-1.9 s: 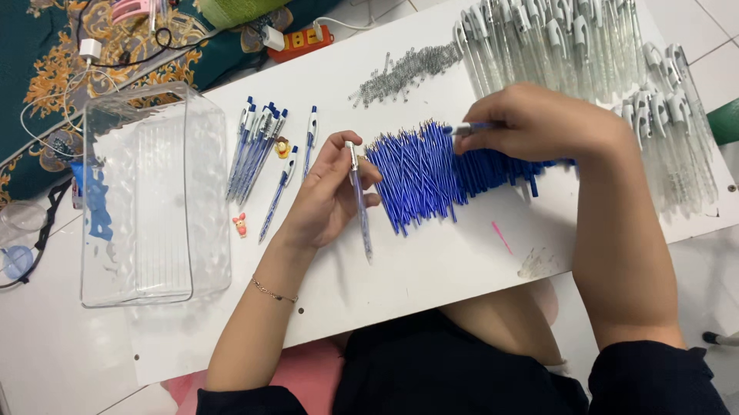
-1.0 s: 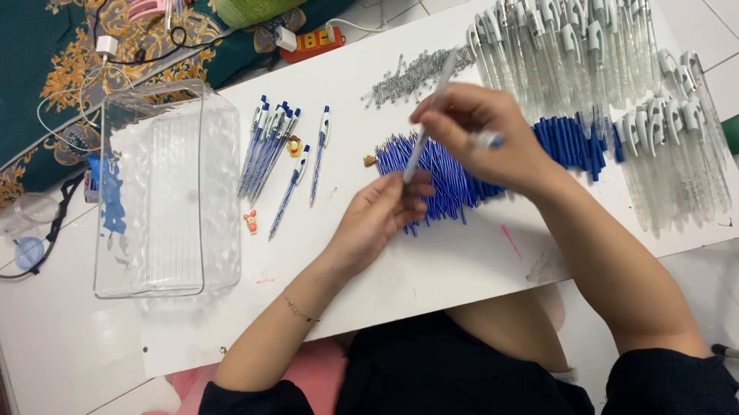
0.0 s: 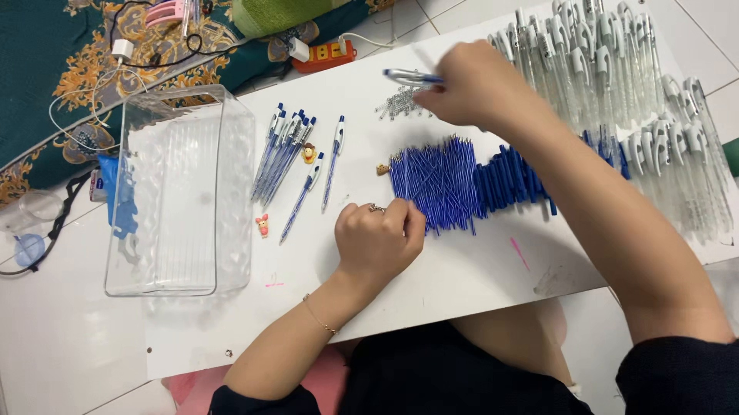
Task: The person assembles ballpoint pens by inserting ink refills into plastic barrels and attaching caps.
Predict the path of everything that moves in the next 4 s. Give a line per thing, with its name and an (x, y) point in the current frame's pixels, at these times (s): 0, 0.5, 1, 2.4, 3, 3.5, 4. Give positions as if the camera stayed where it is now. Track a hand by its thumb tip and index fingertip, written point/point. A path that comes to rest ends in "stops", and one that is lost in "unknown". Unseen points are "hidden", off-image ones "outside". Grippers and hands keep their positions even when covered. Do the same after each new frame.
blue and white ballpoint pen: (432, 80) (455, 50) (736, 274) (717, 239) (522, 281) (545, 311) (613, 289)
blue and white ballpoint pen: (301, 198) (301, 198) (301, 198) (376, 152) (443, 208) (451, 213) (468, 250)
left hand: (404, 204)/(400, 228) (428, 200)/(399, 218) (434, 203)/(411, 225) (383, 180)/(373, 157) (442, 223)/(455, 202) (444, 223)/(463, 204) (462, 248)/(482, 247)
right hand: (416, 99)/(454, 111) (471, 74)/(465, 81) outside outside/(727, 159) (460, 234)/(473, 237) (489, 232)/(483, 236) (520, 241)/(514, 238)

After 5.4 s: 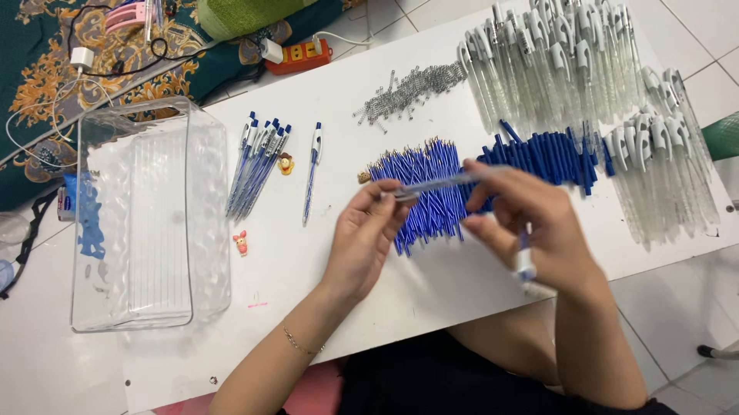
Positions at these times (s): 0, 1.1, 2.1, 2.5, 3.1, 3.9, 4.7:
blue and white ballpoint pen: (524, 248) (485, 101) (596, 109) (664, 187) outside (559, 90) (549, 89)
blue and white ballpoint pen: (312, 173) (312, 173) (312, 173) (322, 164) (334, 161) (330, 164) (340, 148)
left hand: (389, 195)/(397, 185) (421, 230)/(413, 247) (406, 211)/(392, 221) (308, 194)/(299, 188) (307, 205)/(311, 191) (306, 202)/(313, 191) (325, 190)/(325, 158)
right hand: (461, 215)/(464, 174) (430, 108)/(455, 124) (577, 118)/(563, 103) (650, 179)/(658, 166) outside (570, 63)/(572, 63) (551, 61)/(558, 53)

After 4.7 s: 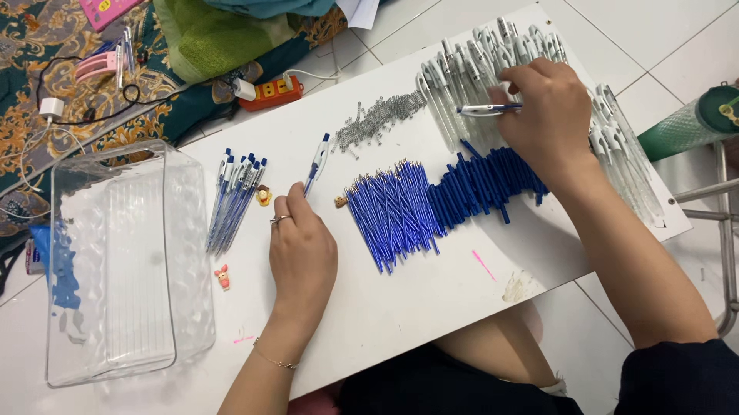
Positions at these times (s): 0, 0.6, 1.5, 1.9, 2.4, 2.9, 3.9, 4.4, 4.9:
blue and white ballpoint pen: (499, 110) (536, 140) (533, 78) (545, 148) (460, 209) (497, 230) (512, 149) (434, 188) (471, 195)
blue and white ballpoint pen: (312, 175) (343, 180) (361, 187) (367, 200) (362, 212) (376, 215) (399, 243) (355, 226) (384, 199)
left hand: (302, 217)/(300, 186) (328, 212)/(331, 193) (359, 215)/(358, 201) (384, 232)/(385, 207) (383, 240)/(394, 206) (390, 246)/(401, 223) (382, 263)/(415, 254) (350, 221)/(325, 182) (358, 217)/(374, 206)
right hand: (498, 85)/(503, 78) (527, 150)/(543, 156) (523, 75)/(523, 63) (503, 144)/(463, 161) (410, 209)/(399, 216) (429, 209)/(413, 217) (460, 155)/(453, 158) (408, 197)/(395, 193) (412, 175)/(401, 179)

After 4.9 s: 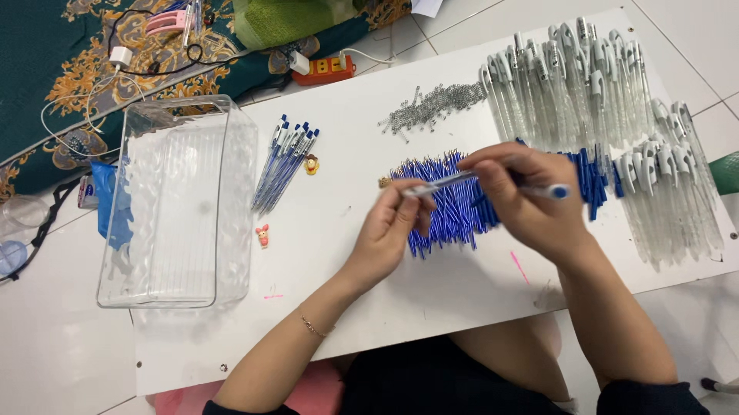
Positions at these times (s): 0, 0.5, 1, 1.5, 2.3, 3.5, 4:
blue and white ballpoint pen: (538, 191) (705, 128) (510, 90) (431, 76) (575, 104) (524, 142) (534, 119)
blue and white ballpoint pen: (448, 181) (591, 180) (523, 174) (457, 131) (561, 183) hidden hidden
pile of small metal springs: (434, 106) (434, 106) (434, 106) (434, 106) (434, 106) (426, 107) (419, 109)
left hand: (412, 198)/(428, 190) (442, 226)/(459, 237) (420, 207)/(425, 212) (408, 202)/(396, 231) (447, 181)/(430, 181) (469, 103)/(460, 86) (487, 97)/(477, 87)
right hand: (479, 163)/(465, 165) (664, 99)/(625, 124) (480, 109)/(511, 133) (418, 93)/(456, 100) (548, 114)/(574, 153) (529, 116)/(508, 104) (523, 101)/(510, 95)

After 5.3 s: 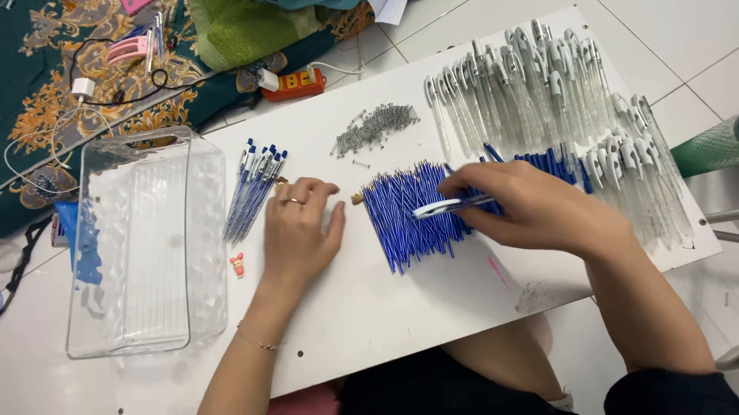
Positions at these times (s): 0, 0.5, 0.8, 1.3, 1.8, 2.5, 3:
blue and white ballpoint pen: (464, 204) (468, 218) (472, 216) (493, 167) (436, 187) (429, 252) (453, 163)
blue and white ballpoint pen: hidden hidden (242, 179) (294, 171) (358, 210) (370, 206) (397, 210)
left hand: (339, 206)/(336, 192) (260, 229)/(262, 217) (264, 212)/(245, 199) (302, 197)/(303, 189) (371, 229)/(378, 216) (379, 230)/(390, 215) (395, 249)/(402, 233)
right hand: (464, 208)/(446, 196) (468, 225)/(454, 210) (471, 223)/(456, 209) (472, 204)/(435, 209) (391, 200)/(406, 190) (379, 220)/(388, 237) (402, 175)/(395, 173)

